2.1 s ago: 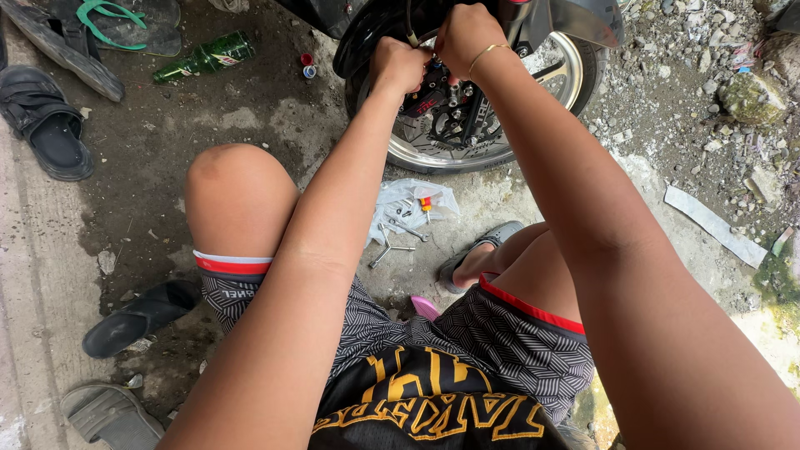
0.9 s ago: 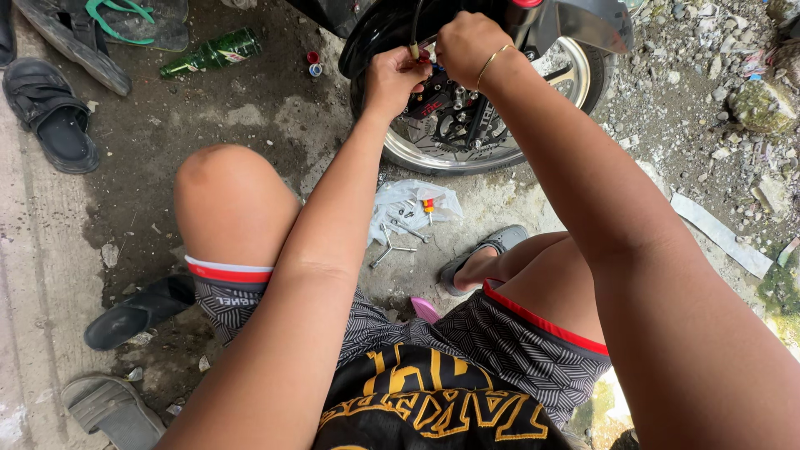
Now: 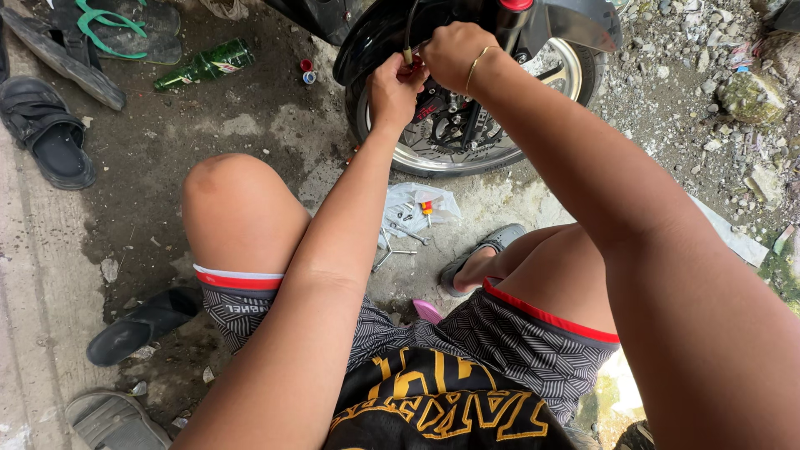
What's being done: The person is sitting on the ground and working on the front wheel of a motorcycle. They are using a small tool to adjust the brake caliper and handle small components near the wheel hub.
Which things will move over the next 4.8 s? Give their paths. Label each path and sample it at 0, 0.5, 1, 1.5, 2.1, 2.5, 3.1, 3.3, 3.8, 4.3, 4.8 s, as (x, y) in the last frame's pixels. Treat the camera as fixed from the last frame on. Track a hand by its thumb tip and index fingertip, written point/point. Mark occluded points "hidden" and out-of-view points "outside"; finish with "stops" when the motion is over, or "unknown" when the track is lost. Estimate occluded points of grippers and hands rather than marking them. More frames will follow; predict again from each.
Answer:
left hand: (428, 67)/(422, 66) (421, 69)/(419, 71) (417, 62)/(418, 76) (418, 63)/(416, 79) (421, 64)/(424, 68) (423, 62)/(423, 72) (418, 62)/(422, 74) (420, 64)/(423, 77) (422, 62)/(423, 76) (421, 61)/(423, 74) (422, 50)/(424, 74)

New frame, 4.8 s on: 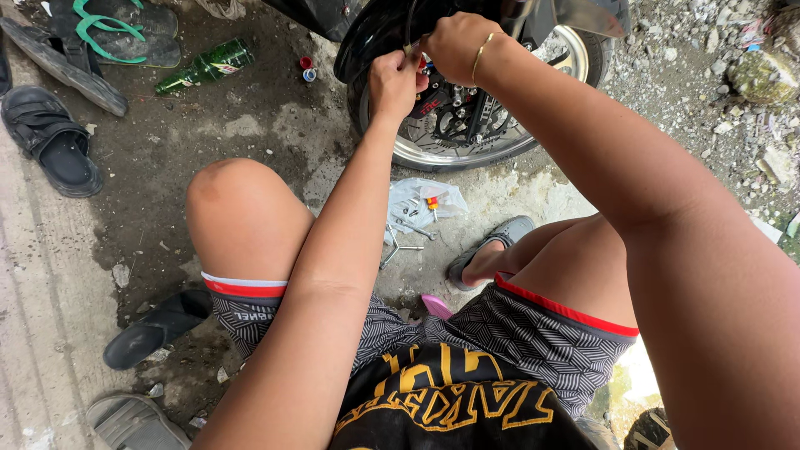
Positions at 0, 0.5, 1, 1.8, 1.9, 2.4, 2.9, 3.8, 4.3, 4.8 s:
black brake hose with red and blue end fitting: (409, 50) (405, 40) (405, 40) (405, 42) (406, 41) (403, 45) (405, 47) (402, 46) (401, 61) (430, 74)
left hand: (419, 45)/(422, 69) (405, 38)/(418, 65) (405, 39)/(419, 63) (406, 43)/(415, 71) (407, 43)/(414, 73) (404, 45)/(414, 71) (406, 46)/(419, 67) (404, 48)/(416, 72) (420, 61)/(422, 86) (428, 63)/(443, 85)
right hand: (447, 57)/(431, 48) (438, 63)/(441, 50) (435, 58)/(446, 59) (438, 60)/(439, 55) (436, 63)/(440, 61) (426, 61)/(439, 49) (432, 54)/(435, 45) (434, 58)/(434, 46) (438, 60)/(447, 63) (440, 84)/(442, 72)

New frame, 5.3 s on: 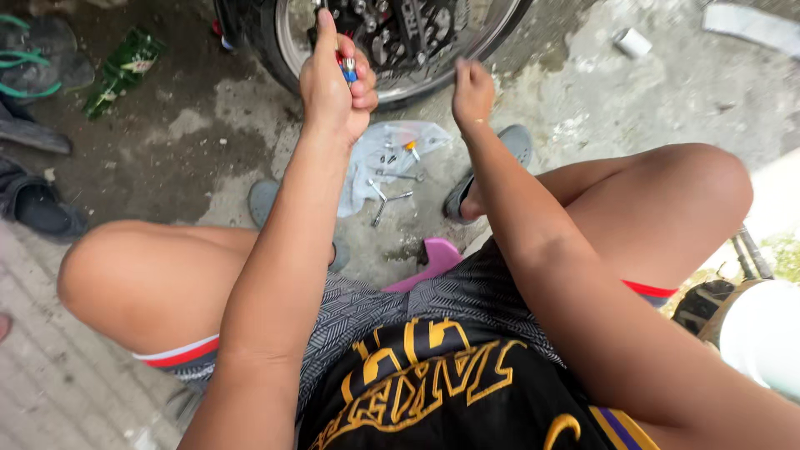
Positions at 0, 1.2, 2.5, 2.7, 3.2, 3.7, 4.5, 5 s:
black brake hose with red and blue end fitting: (340, 53) (365, 131) (388, 106) (386, 109) (393, 115) (400, 119) (397, 116) (399, 112)
left hand: (319, 15)/(343, 56) (383, 158)/(383, 153) (414, 114)/(416, 124) (416, 117)/(415, 127) (427, 127)/(427, 132) (435, 132)/(437, 136) (425, 129)/(427, 131) (428, 125)/(428, 129)
right hand: (460, 57)/(460, 78) (428, 204)/(429, 202) (445, 167)/(457, 162) (439, 169)/(456, 166) (447, 168)/(465, 166) (460, 168)/(470, 162) (452, 178)/(461, 170) (453, 168)/(474, 158)

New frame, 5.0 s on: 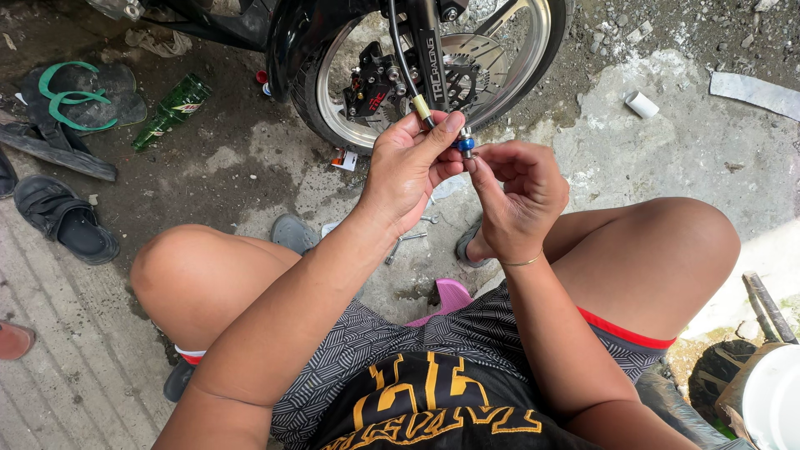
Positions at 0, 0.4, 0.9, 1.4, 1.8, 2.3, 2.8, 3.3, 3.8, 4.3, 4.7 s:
black brake hose with red and blue end fitting: (421, 106) (430, 107) (436, 109) (405, 109) (400, 111) (384, 100) (353, 65) (351, 28) (361, 15) (361, 14) (370, 23)
left hand: (449, 119)/(450, 123) (462, 123)/(462, 121) (467, 125)/(467, 126) (428, 132)/(427, 129) (417, 133)/(420, 138) (401, 126)/(399, 119) (362, 93)/(359, 75) (355, 56)/(368, 51) (361, 45)/(372, 38) (365, 39)/(375, 27) (363, 42)/(367, 45)
right hand: (474, 161)/(495, 151) (481, 160)/(492, 150) (482, 155)/(489, 148) (433, 161)/(439, 157) (433, 165)/(433, 157) (399, 152)/(405, 135) (347, 114)/(345, 92) (344, 78)/(344, 56) (356, 58)/(361, 39) (360, 32)/(368, 21) (380, 24)/(383, 15)

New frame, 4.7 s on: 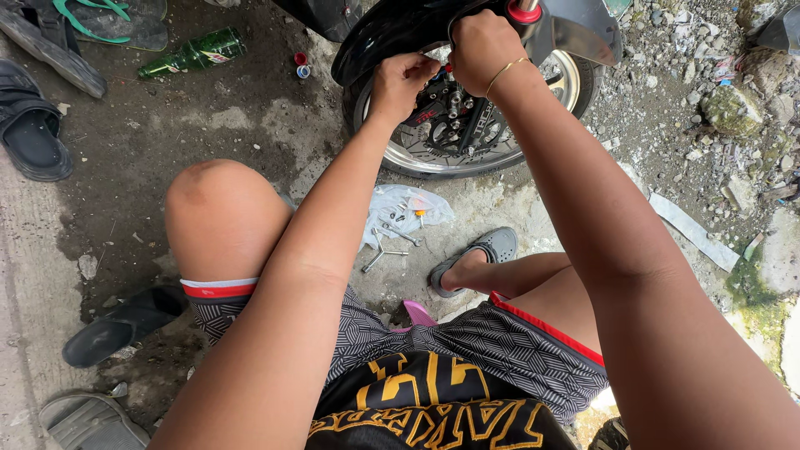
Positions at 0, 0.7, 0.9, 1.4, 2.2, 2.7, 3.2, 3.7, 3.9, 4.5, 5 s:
black brake hose with red and blue end fitting: (450, 53) (441, 58) (441, 60) (405, 65) (410, 53) (411, 57) (407, 52) (409, 50) (408, 64) (445, 124) (477, 130)
left hand: (438, 65)/(436, 69) (430, 68)/(430, 78) (431, 72)/(433, 72) (395, 79)/(391, 82) (399, 74)/(377, 76) (400, 79)/(383, 78) (394, 72)/(380, 72) (396, 73)/(382, 75) (398, 85)/(386, 87) (455, 141)/(450, 149) (490, 139)/(492, 149)
right hand: (461, 57)/(465, 52) (448, 81)/(452, 75) (484, 81)/(470, 80) (451, 199)/(447, 205) (332, 145)/(339, 131) (338, 152)/(345, 131) (337, 148)/(342, 138) (332, 151)/(330, 147) (364, 171)/(366, 167) (654, 280)/(648, 266) (506, 166)/(507, 159)

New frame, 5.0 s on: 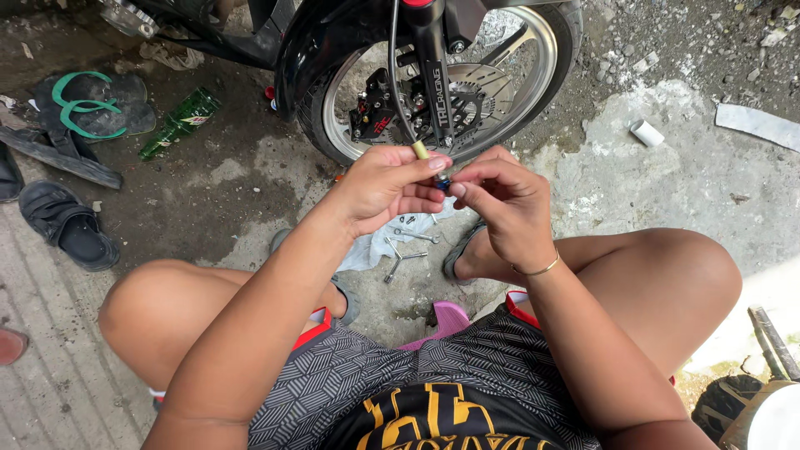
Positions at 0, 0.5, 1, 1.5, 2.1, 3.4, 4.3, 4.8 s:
black brake hose with red and blue end fitting: (420, 150) (439, 136) (438, 135) (443, 136) (408, 138) (357, 118) (279, 95) (336, 105)
small metal washer: (450, 189) (487, 174) (482, 176) hidden hidden hidden hidden hidden
left hand: (435, 159)/(448, 165) (461, 138)/(473, 149) (460, 138)/(471, 142) (468, 141)/(469, 141) (429, 158)/(423, 156) (340, 128)/(343, 113) (277, 107)/(285, 93) (335, 114)/(333, 112)
right hand: (460, 186)/(458, 178) (496, 181)/(496, 171) (489, 179)/(491, 168) (497, 177)/(499, 162) (429, 184)/(430, 159) (335, 146)/(349, 120) (281, 108)/(291, 82) (340, 106)/(357, 81)

